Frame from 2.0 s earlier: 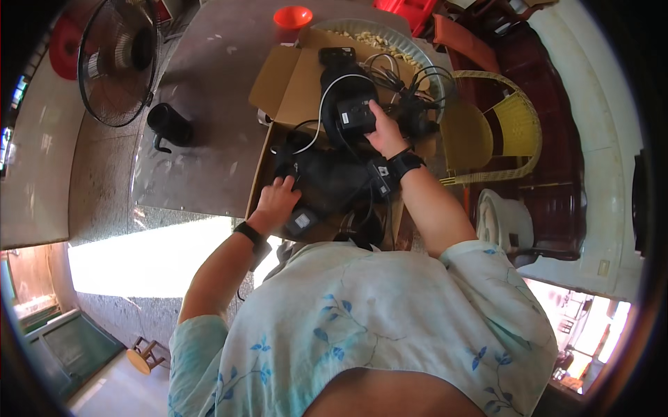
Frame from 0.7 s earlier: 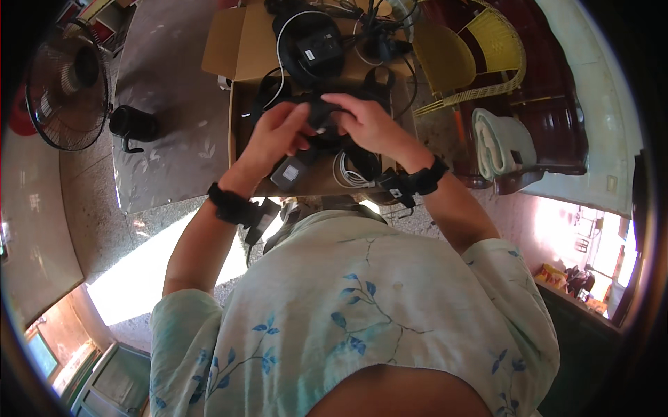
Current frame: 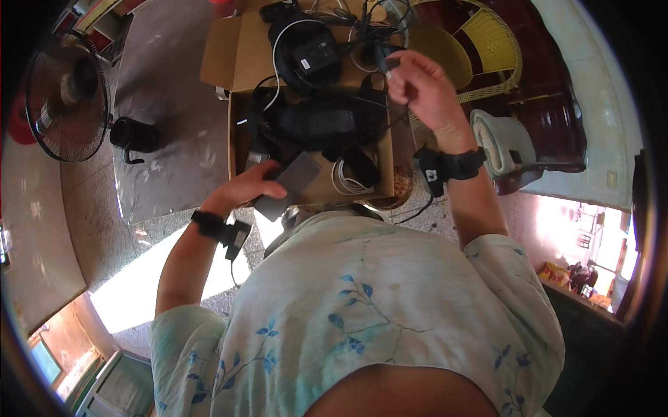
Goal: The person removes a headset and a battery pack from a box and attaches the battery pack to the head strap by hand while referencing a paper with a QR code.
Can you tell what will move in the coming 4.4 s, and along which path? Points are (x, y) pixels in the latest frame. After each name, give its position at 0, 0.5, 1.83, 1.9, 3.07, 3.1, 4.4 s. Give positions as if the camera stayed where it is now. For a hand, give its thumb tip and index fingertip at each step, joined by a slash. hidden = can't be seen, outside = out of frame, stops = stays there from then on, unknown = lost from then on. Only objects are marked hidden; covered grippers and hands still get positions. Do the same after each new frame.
dark gray battery pack: (287, 186) (240, 165) (253, 132) (250, 135) (261, 153) (262, 153) (302, 188)
black power cable: (390, 117) (382, 77) (315, 103) (314, 102) (317, 157) (318, 158) (307, 97)
left hand: (284, 191)/(287, 172) (262, 203)/(242, 142) (272, 156)/(212, 115) (270, 156)/(206, 117) (283, 177)/(231, 124) (284, 178)/(232, 124) (318, 220)/(297, 148)
right hand: (400, 66)/(381, 64) outside (266, 106)/(264, 89) (266, 109)/(264, 94) (279, 121)/(280, 115) (279, 121)/(281, 115) (247, 135)/(269, 166)

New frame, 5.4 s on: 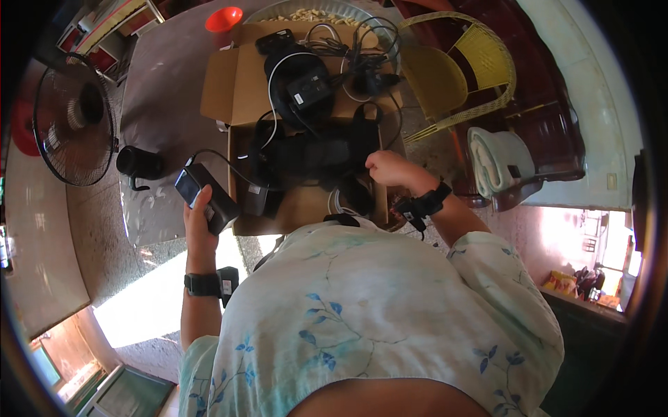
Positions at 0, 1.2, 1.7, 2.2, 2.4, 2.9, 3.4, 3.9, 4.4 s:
dark gray battery pack: (207, 198) (253, 174) (249, 173) (247, 176) (246, 177) stops
black power cable: (235, 169) (338, 172) (338, 172) (338, 172) (338, 172) (338, 172) (338, 172) hidden hidden
white paper with QR code: hidden (335, 157) (385, 127) (304, 154) (292, 162) (295, 230) (285, 212) (302, 149) (300, 173)
left hand: (207, 187)/(206, 181) (266, 186)/(242, 172) (254, 179)/(228, 155) (280, 140)/(281, 135) (274, 142)/(279, 135) (278, 154)/(281, 154) (261, 123)/(260, 124) (310, 183)/(288, 149) (252, 144)/(259, 142)
right hand: (373, 168)/(367, 167) (341, 153)/(336, 145) (402, 105)/(402, 101) (319, 118)/(309, 116) (325, 168)/(292, 125) (304, 155)/(314, 159) (290, 209)/(280, 209) (306, 138)/(322, 138) (358, 98)/(344, 126)

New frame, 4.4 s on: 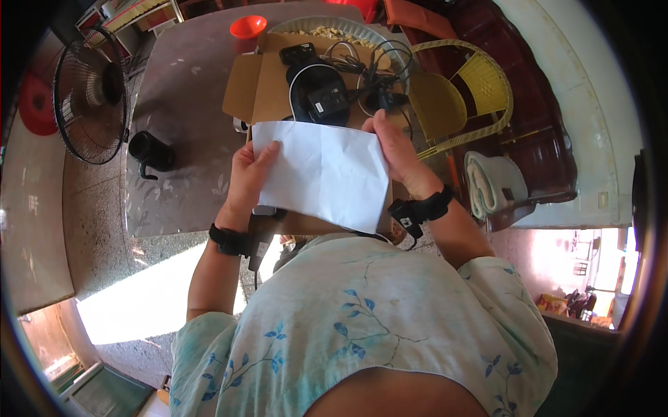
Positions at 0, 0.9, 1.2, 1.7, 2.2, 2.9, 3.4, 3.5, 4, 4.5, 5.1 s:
white paper with QR code: (320, 172) (330, 138) (317, 149) (332, 145) (359, 186) (361, 202) (385, 203) (393, 201) (391, 168) (278, 171) (268, 193)
left hand: (275, 142)/(281, 142) (296, 140)/(291, 131) (312, 142)/(320, 139) (274, 160)/(278, 151) (308, 184)/(316, 180) (303, 202)/(305, 198) (290, 203)/(294, 197) (287, 202)/(291, 196) (275, 179)/(281, 173) (223, 201)/(229, 194) (223, 216)/(230, 211)
right hand: (379, 109)/(363, 133) (353, 126)/(350, 120) (337, 132)/(348, 134) (396, 126)/(393, 131) (409, 182)/(402, 177) (409, 198)/(404, 190) (433, 201)/(427, 192) (441, 200)/(436, 191) (445, 173)/(440, 162) (327, 141)/(317, 130) (322, 163)/(315, 158)

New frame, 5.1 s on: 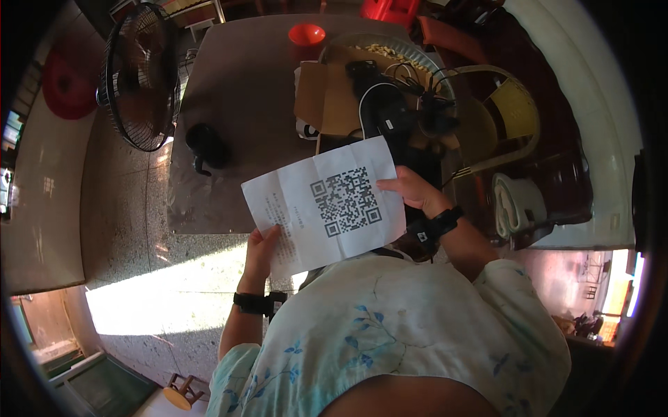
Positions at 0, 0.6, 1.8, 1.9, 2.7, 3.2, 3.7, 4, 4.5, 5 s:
small black box with white label: (397, 121) (397, 121) (422, 164) (422, 191) (383, 178) (382, 187) stops
white paper with QR code: (325, 205) (322, 198) (270, 192) (272, 191) (271, 193) (272, 192) (274, 204) (273, 213) (271, 204) (274, 189)
black cap-style headset with camera: (379, 99) (379, 99) (379, 99) (379, 99) (379, 99) (379, 99) (367, 100) (360, 101) (368, 46) (440, 52)
left hand: (276, 225)/(282, 220) (270, 209)/(275, 206) (231, 234)/(243, 230) (233, 231)/(243, 228) (229, 236)/(236, 231) (231, 234)/(237, 229) (234, 246)/(238, 242) (235, 262)/(238, 257) (232, 252)/(233, 245) (232, 241)/(238, 232)
right hand: (378, 181)/(369, 175) (417, 164)/(411, 164) (440, 170)/(411, 144) (442, 189)/(411, 172) (399, 182)/(393, 172) (397, 192)/(386, 172) (351, 67)/(359, 60) (344, 79)/(358, 62) (368, 10)/outside (486, 18)/(462, 3)

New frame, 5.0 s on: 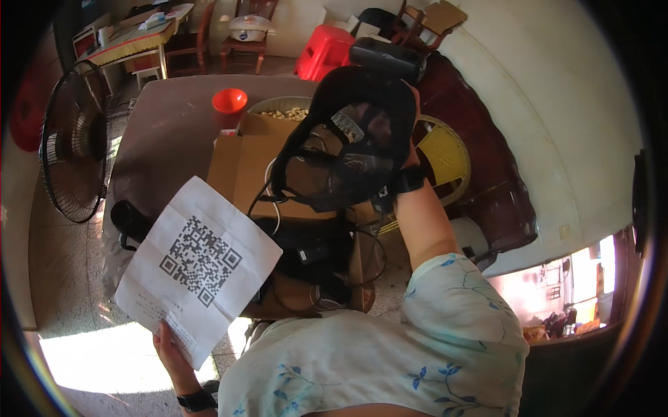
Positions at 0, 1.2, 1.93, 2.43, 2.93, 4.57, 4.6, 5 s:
white paper with QR code: (197, 270) (198, 249) (198, 250) (240, 229) (245, 247) (252, 209) (252, 208) (243, 217)
black cap-style headset with camera: (350, 130) (450, 211) (414, 250) (331, 269) (323, 275) (376, 274) stops
left hand: (162, 320)/(167, 311) (163, 302)/(169, 290) (160, 300)/(165, 292) (207, 259)/(209, 253) (221, 276)/(226, 269) (209, 208)/(213, 205) (208, 206)/(212, 204) (200, 220)/(203, 220)
right hand: (408, 80)/(381, 66) (519, 192)/(513, 160) (436, 232)/(441, 180) (328, 262)/(330, 224) (318, 256)/(324, 227) (379, 257)/(391, 234) stops

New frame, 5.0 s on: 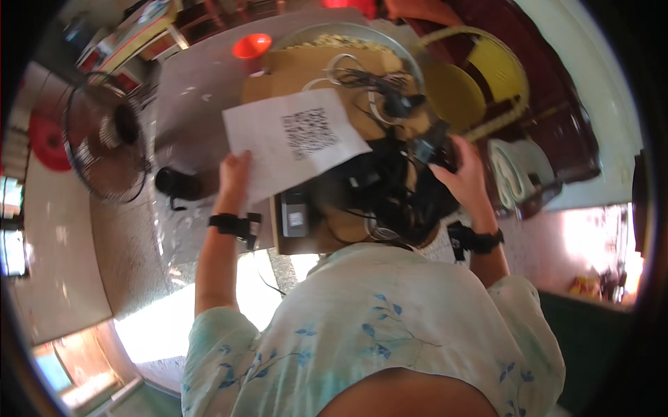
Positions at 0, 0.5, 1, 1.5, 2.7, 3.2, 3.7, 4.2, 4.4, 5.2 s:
white paper with QR code: (292, 141) (307, 201) (298, 211) (289, 250) (352, 276) (300, 312) (278, 313) (341, 237) (322, 218) (314, 222)
black cap-style headset with camera: (428, 177) (411, 184) (448, 191) (455, 176) (410, 184) (400, 191) (412, 132) (475, 166) (463, 169) (386, 217)
left hand: (249, 151)/(253, 151) (260, 219)/(264, 217) (251, 237)/(253, 231) (260, 298)/(262, 289) (321, 281)/(320, 274) (284, 336)/(279, 331) (255, 348)/(249, 337) (292, 253)/(292, 243) (285, 241)/(285, 231) (300, 262)/(293, 253)
right hand: (435, 163)/(450, 134) (415, 172)/(427, 138) (454, 181)/(476, 156) (477, 151)/(479, 141) (449, 151)/(433, 151) (445, 134)/(422, 126) (461, 72)/(438, 60) (515, 103)/(510, 81) (469, 149)/(469, 104) (375, 210)/(365, 182)

